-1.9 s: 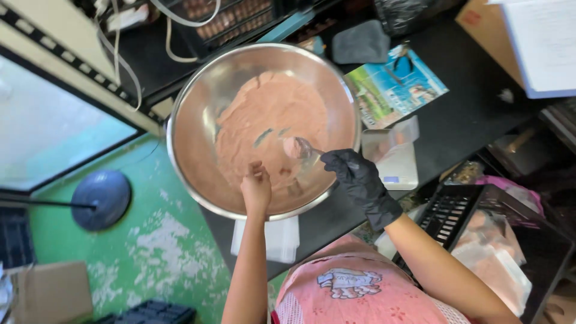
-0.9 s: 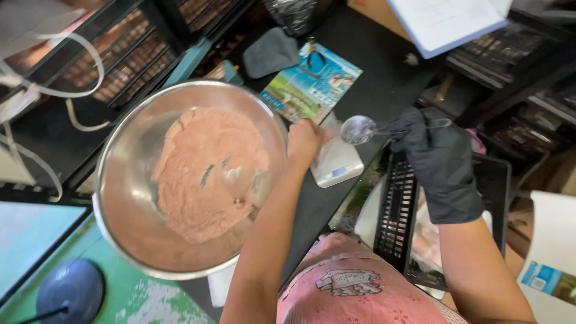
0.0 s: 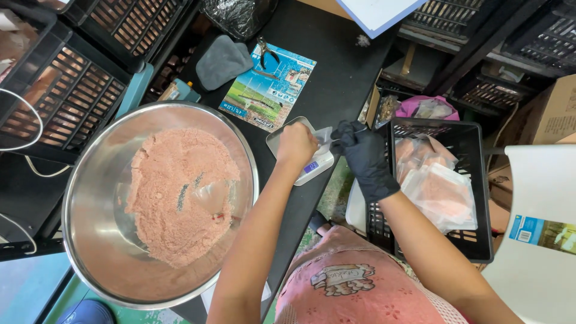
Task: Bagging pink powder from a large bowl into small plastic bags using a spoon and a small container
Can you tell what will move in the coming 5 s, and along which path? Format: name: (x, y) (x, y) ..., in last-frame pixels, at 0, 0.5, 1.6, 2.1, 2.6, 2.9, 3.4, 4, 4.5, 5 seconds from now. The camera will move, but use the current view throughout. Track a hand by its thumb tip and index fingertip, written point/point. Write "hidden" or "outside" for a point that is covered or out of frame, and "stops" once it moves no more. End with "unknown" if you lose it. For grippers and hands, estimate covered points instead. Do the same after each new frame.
metal spoon: (342, 139) (332, 142) (222, 218) (220, 213) (274, 150) (312, 124) (315, 118) (301, 126) (240, 193) (221, 230)
small clear zip bag: (321, 144) (287, 138) (286, 136) (286, 136) (286, 136) (286, 136) (287, 131) (307, 132) (290, 132) (277, 136)
left hand: (311, 140)/(311, 142) (271, 130)/(273, 130) (204, 224)/(205, 221) (204, 231)/(204, 227) (221, 194)/(201, 177) (239, 154)/(229, 144) (289, 163)/(291, 100) (317, 157)/(308, 105) (215, 198)/(197, 173) (229, 225)/(225, 214)
right hand: (335, 133)/(337, 127) (364, 119)/(362, 126) (236, 205)/(240, 193) (234, 187)/(243, 190) (312, 120)/(319, 117) (363, 96)/(352, 102) (338, 88)/(338, 89) (313, 117)/(322, 114) (263, 170)/(267, 168) (264, 149)/(265, 125)

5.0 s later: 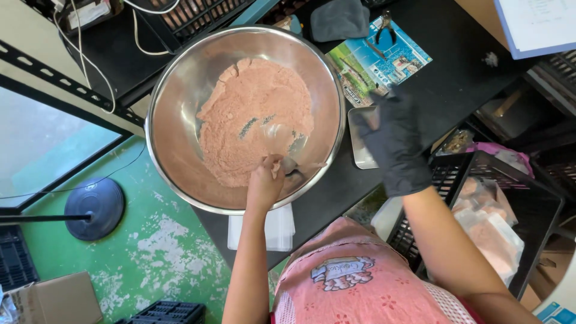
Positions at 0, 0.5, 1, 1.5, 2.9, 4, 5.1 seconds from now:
small clear zip bag: (376, 110) (372, 153) (320, 163) (275, 169) (322, 159) hidden hidden
left hand: (282, 172)/(282, 160) (366, 152)/(353, 120) (294, 148)/(302, 162) (247, 165)/(260, 175) (304, 136)/(307, 156) (371, 180)/(376, 171) (247, 226)/(243, 225)
right hand: (357, 116)/(370, 94) (401, 149)/(414, 146) (339, 119)/(310, 75) (239, 121)/(231, 116) (337, 151)/(355, 155) (389, 179)/(382, 177) (238, 231)/(247, 235)

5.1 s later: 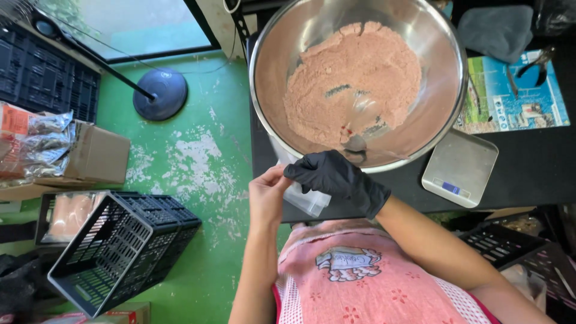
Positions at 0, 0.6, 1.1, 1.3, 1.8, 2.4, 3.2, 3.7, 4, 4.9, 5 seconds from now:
metal spoon: (374, 149) (374, 149) (374, 149) (374, 149) (374, 149) (374, 149) (374, 149) (374, 149) (374, 149) (385, 111) (390, 95)
clear plastic funnel: (362, 111) (362, 111) (362, 111) hidden hidden hidden (363, 106) (368, 85) (385, 76) (295, 90) (293, 91)
small clear zip bag: (290, 162) (329, 96) (345, 99) (357, 100) (341, 110) (345, 93) (322, 99) (320, 101) (324, 101) (294, 108) (293, 111)
left hand: (295, 173)/(292, 169) (336, 122)/(341, 126) (342, 106)/(343, 103) (349, 107)/(346, 109) (313, 106)/(302, 97) (312, 95)/(304, 93) (346, 111)/(334, 63) (335, 118)/(308, 82) (340, 117)/(310, 80) (320, 113)/(279, 86) (317, 116)/(277, 89)
right hand: (290, 170)/(293, 179) (345, 117)/(345, 123) (350, 109)/(376, 87) (356, 113)/(362, 103) (381, 113)/(378, 114) (382, 106)/(370, 109) (351, 83)/(347, 74) (373, 104)/(371, 100) (396, 91)/(391, 86) (388, 114)/(394, 114) (393, 103)/(397, 106)

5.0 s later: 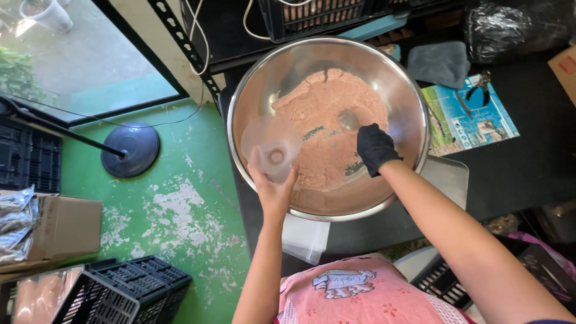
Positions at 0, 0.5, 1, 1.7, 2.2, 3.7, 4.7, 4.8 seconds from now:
metal spoon: (360, 129) (316, 150) (366, 105) (379, 92) (356, 127) (367, 128) (375, 134) (363, 147)
clear plastic funnel: (272, 146) (266, 151) (295, 145) (308, 150) (296, 154) (306, 164) (324, 153) (326, 154)
small clear zip bag: (275, 167) (274, 172) (296, 167) (306, 171) (297, 176) (302, 184) (317, 175) (320, 176)
left hand: (300, 169)/(256, 149) (298, 171)/(252, 152) (319, 169)/(276, 148) (322, 174)/(291, 146) (311, 178)/(279, 153) (322, 178)/(285, 153) (333, 180)/(305, 153) (334, 180)/(309, 147)
right hand: (365, 137)/(369, 139) (319, 161)/(317, 154) (381, 107)/(368, 108) (393, 99)/(388, 88) (357, 135)/(358, 137) (361, 140)/(356, 132) (380, 136)/(364, 129) (381, 154)/(358, 138)

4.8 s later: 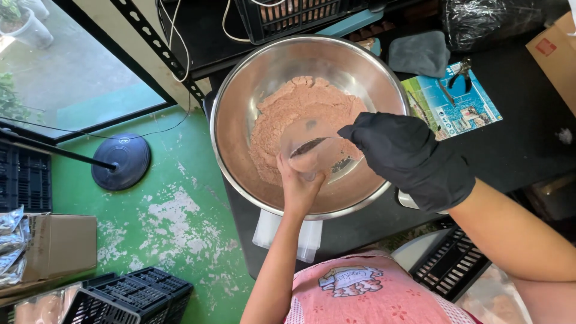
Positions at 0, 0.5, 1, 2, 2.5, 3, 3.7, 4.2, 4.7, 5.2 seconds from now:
metal spoon: (335, 138) (480, 123) (567, 166) (332, 158) (472, 140) (557, 157) (544, 144) (383, 135) (535, 153) (548, 194)
clear plastic funnel: (307, 149) (422, 126) (475, 151) (489, 138) (489, 138) (489, 138) (489, 138) (326, 162) (304, 154) (304, 154)
small clear zip bag: (306, 172) (391, 159) (445, 169) (448, 163) (448, 163) (448, 163) (448, 163) (448, 163) (454, 163) (461, 169)
left hand: (319, 174)/(292, 143) (396, 166)/(398, 153) (451, 176)/(457, 142) (271, 179)/(276, 165) (419, 173)/(417, 171) (467, 159)/(461, 154) (466, 150)/(460, 144) (304, 174)/(302, 155) (455, 152)/(432, 149) (453, 163)/(448, 164)
right hand: (361, 145)/(337, 131) (514, 149)/(502, 116) outside (340, 160)/(337, 154) (489, 153)/(498, 149) outside (571, 160)/outside (403, 142)/(399, 137) (559, 171)/(526, 163) (549, 184)/(547, 191)

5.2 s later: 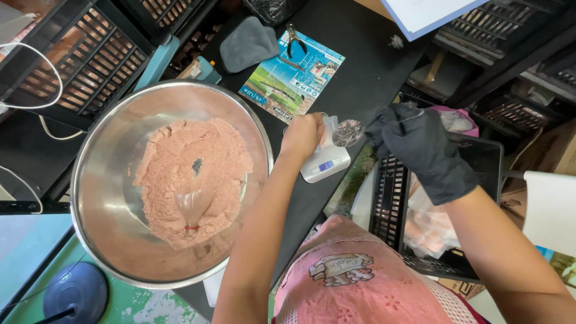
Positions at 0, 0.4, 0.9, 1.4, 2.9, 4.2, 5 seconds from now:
metal spoon: (374, 128) (341, 131) (357, 144) (371, 127) (369, 116) (380, 132) (249, 205)
small clear zip bag: (326, 133) (329, 146) (341, 139) (303, 129) (306, 129) (315, 131) (311, 131)
left hand: (322, 128)/(320, 130) (325, 136)/(325, 137) (333, 136)/(332, 137) (293, 114)/(291, 117) (300, 116)/(298, 120) (305, 119)/(303, 121) (223, 207)/(228, 211)
right hand: (369, 120)/(374, 125) (339, 121)/(344, 133) (363, 138)/(363, 132) (384, 139)/(396, 125) (379, 94)/(381, 106) (402, 123)/(389, 134) (249, 209)/(246, 202)

